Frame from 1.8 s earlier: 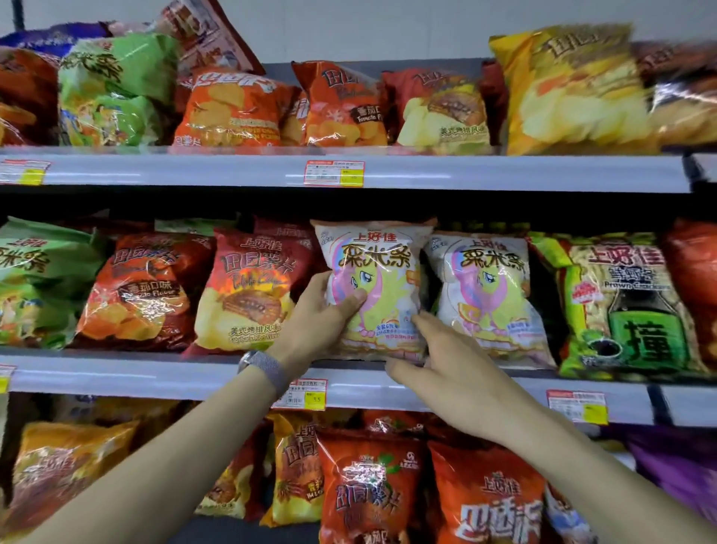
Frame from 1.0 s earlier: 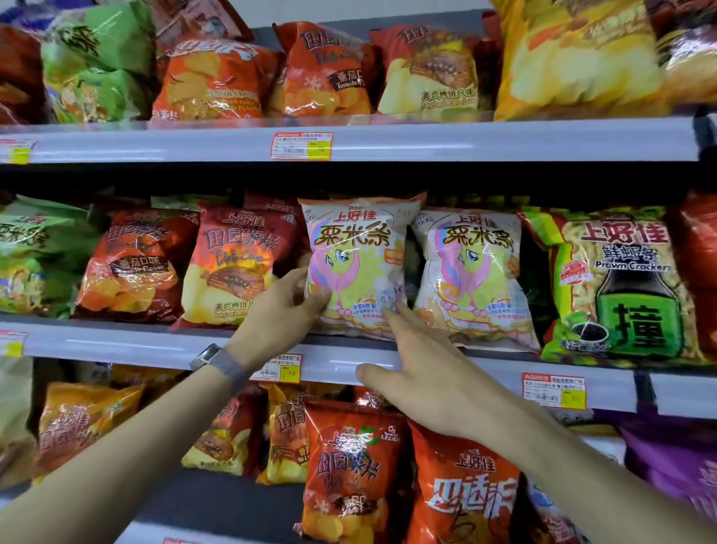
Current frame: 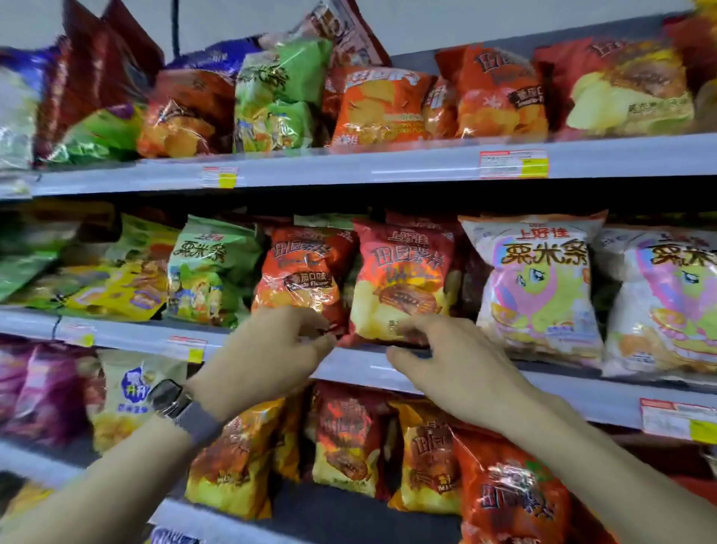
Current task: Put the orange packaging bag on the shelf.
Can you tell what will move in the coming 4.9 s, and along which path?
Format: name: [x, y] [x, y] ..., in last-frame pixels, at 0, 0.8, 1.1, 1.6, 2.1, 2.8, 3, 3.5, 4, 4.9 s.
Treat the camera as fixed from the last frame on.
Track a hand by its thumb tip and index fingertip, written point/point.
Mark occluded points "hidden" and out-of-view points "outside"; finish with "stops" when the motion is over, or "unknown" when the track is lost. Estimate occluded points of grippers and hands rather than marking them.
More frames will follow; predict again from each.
light green corn stick bag: [211, 273] [207, 272] [214, 272] [177, 262] [96, 284] [167, 280] [243, 278] [318, 262] [321, 272] [330, 274]
red-orange tomato chip bag: [303, 275] [298, 277] [301, 277] [290, 272] [224, 265] [245, 268] [206, 269] stops
left hand: [332, 330]/[328, 321] [190, 257]/[200, 268] [206, 269]/[215, 273] [157, 239]/[170, 256] [75, 268]/[84, 277] [125, 267]/[136, 270] [192, 263]/[203, 280] [298, 260]/[299, 259] [292, 292]/[289, 291] [244, 344]/[243, 326]
right hand: [386, 345]/[398, 332] [263, 278]/[333, 254] [268, 280]/[335, 261] [254, 283]/[328, 251] [188, 276]/[255, 246] [209, 274]/[258, 263] [236, 280]/[272, 266] [276, 316]/[300, 279] [280, 339]/[310, 293] [272, 346]/[286, 310]

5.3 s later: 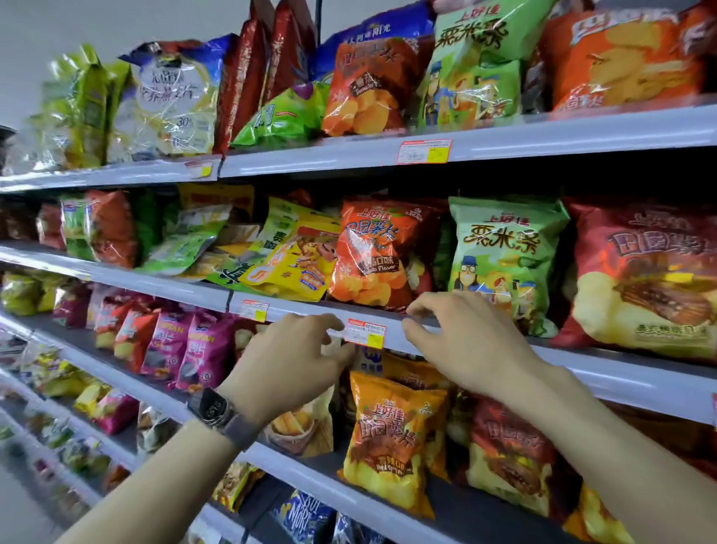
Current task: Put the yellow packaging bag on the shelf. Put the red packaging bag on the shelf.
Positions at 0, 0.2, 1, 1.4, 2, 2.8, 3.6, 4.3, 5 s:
yellow chicken feet pouch: [297, 260] [297, 260] [285, 254] [281, 254] [253, 239] [231, 243] [252, 246] [236, 233] [211, 235]
green and white chicken tendon pouch: [187, 239] [187, 239] [187, 239] [187, 239] [187, 239] [182, 242] [203, 239] [133, 242] [41, 288]
left hand: [358, 341]/[346, 323] [281, 320]/[278, 310] [265, 256]/[258, 268] [258, 251]/[252, 252] [215, 244]/[210, 245] [159, 243]/[158, 245] [179, 226]/[167, 234] [105, 231]/[96, 231] [12, 276]/[6, 280]
right hand: [403, 316]/[407, 312] [333, 301]/[344, 308] [274, 289]/[292, 274] [274, 274]/[287, 253] [252, 231]/[299, 238] [207, 243]/[226, 244] [221, 247]/[242, 246] [204, 234]/[216, 232] [162, 227]/[205, 235]

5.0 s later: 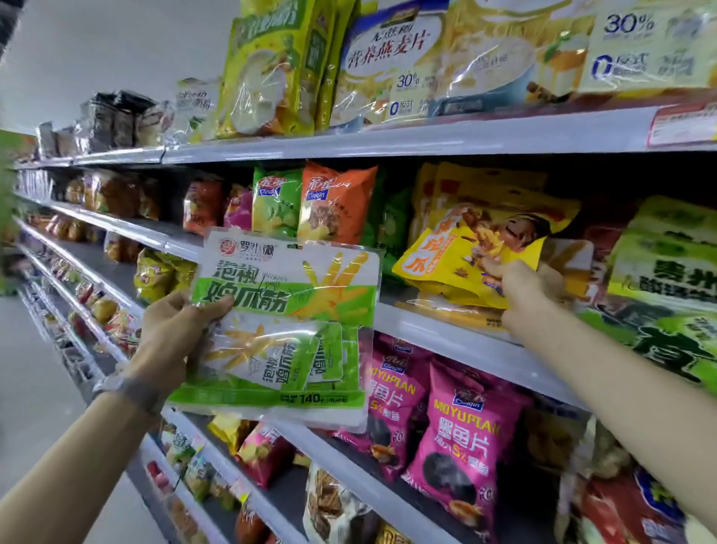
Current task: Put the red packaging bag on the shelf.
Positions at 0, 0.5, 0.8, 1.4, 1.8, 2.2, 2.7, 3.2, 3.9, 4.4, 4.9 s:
yellow chicken feet pouch: [482, 249] [468, 259] [497, 256] [448, 260] stops
green and white chicken tendon pouch: [282, 328] [313, 329] [380, 308] [647, 282] outside outside [713, 325] [679, 316] outside outside hidden
orange Qinqin chip bag: [334, 205] [334, 205] [334, 205] [334, 205] [334, 205] [334, 205] [334, 205] [334, 205] [334, 205] [334, 205] [323, 219]
left hand: [236, 301]/[221, 304] [260, 307]/[243, 308] [325, 288]/[315, 292] [577, 290]/[557, 271] [662, 329]/[643, 278] [661, 345]/[652, 302] [674, 355]/[647, 310] [642, 354]/[624, 314] [587, 346]/[592, 319] [364, 297]/[364, 284] [264, 250]/[253, 218]
right hand: [473, 238]/[509, 254] [471, 281]/[501, 263] [491, 267]/[524, 240] outside outside outside outside outside outside [405, 294]/[418, 285] [307, 252]/[361, 216]

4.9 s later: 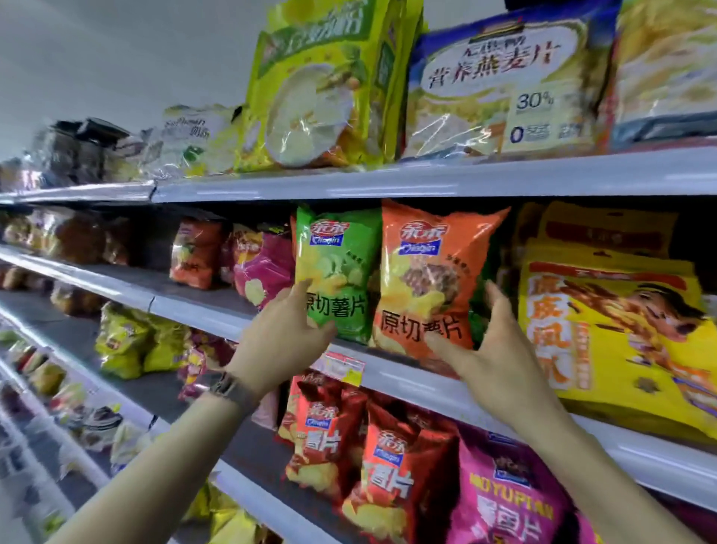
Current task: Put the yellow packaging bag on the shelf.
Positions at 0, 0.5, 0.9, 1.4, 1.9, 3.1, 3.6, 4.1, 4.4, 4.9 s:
green Qinqin chip bag: [336, 269] [331, 269] [290, 268] [191, 291] [232, 292] [430, 280] [429, 284] [429, 283] [429, 283] hidden
orange Qinqin chip bag: [431, 280] [432, 284] [398, 277] [345, 271] [344, 275] [336, 273] stops
left hand: [335, 324]/[310, 277] [349, 286]/[292, 250] [298, 282]/[256, 241] [203, 306]/[156, 274] [238, 314]/[196, 271] [416, 301]/[384, 257] [402, 338]/[384, 298] [353, 367]/[344, 348] [252, 345]/[252, 337] [167, 292]/[177, 291]
right hand: [424, 333]/[484, 275] [407, 308]/[449, 283] [375, 288]/[409, 274] [320, 277]/[354, 276] [327, 285]/[348, 281] [419, 338]/[446, 295] [439, 361]/[469, 298] [377, 371]/[377, 340] [274, 340]/[292, 327] [223, 291]/[261, 266]

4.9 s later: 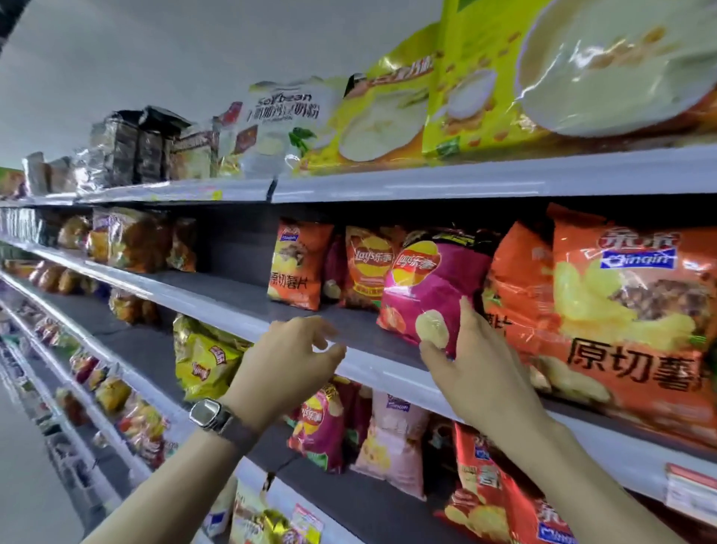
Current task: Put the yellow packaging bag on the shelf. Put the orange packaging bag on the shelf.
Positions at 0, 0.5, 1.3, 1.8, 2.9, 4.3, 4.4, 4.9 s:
magenta Lay's chip bag: [435, 292] [416, 285] [412, 292] [334, 275] [306, 270] [306, 270] [306, 270] hidden
orange Qinqin chip bag: [299, 262] [299, 262] [298, 263] [243, 255] [346, 272] [411, 276] [407, 274] [407, 290]
left hand: [344, 343]/[341, 335] [292, 295]/[284, 276] [312, 274]/[279, 250] [249, 262]/[240, 246] [358, 274]/[347, 256] [410, 326]/[408, 294] [405, 317]/[404, 298] [469, 451]/[498, 446]
right hand: [424, 340]/[464, 297] [396, 318]/[454, 287] [379, 300]/[409, 291] [305, 282]/[331, 272] [341, 292]/[357, 275] [451, 318]/[462, 313] [452, 318]/[460, 310] [569, 484]/[557, 463]

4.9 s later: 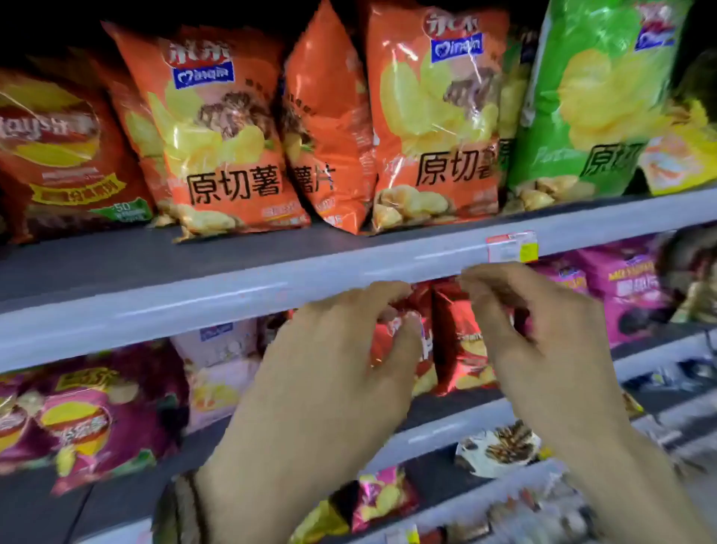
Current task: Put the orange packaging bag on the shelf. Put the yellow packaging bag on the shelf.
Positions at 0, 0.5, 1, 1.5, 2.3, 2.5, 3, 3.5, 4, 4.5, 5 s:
left hand: [418, 316]/[418, 294] [657, 530]/[645, 532] outside outside outside outside outside outside outside outside outside
right hand: [474, 289]/[456, 278] outside outside outside outside outside outside outside outside outside outside

